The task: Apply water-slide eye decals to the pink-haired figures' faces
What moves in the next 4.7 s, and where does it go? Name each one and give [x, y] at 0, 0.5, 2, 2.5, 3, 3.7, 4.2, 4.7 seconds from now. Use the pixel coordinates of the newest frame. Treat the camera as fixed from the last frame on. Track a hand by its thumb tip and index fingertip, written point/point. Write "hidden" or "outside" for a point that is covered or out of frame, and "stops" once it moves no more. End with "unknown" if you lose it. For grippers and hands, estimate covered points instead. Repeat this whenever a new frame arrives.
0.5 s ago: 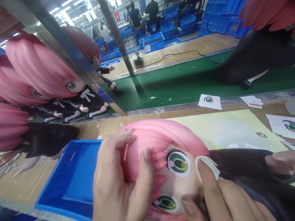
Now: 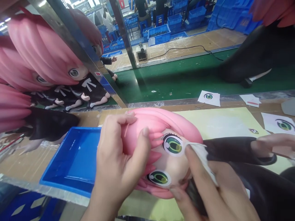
pink-haired figure in black dress: [182, 165] [184, 169] [175, 175] [172, 171] [169, 170] [182, 157] [172, 165] hidden
white wiping cloth: hidden [207, 159] hidden [195, 157] [188, 156] [186, 164] [191, 144] hidden
left hand: [141, 131]/[137, 123] [143, 130]/[137, 122] [144, 131]/[138, 127] [145, 130]/[138, 126] [147, 129]/[141, 125] [150, 130]/[141, 124] [149, 129]/[141, 125] [164, 178]/[172, 166]

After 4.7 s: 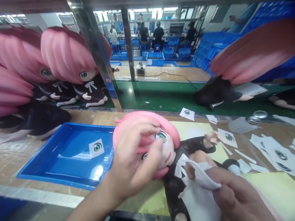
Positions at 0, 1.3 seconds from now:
white wiping cloth: [198, 187] [194, 202]
right hand: [213, 189]/[188, 184] [200, 173]/[164, 149]

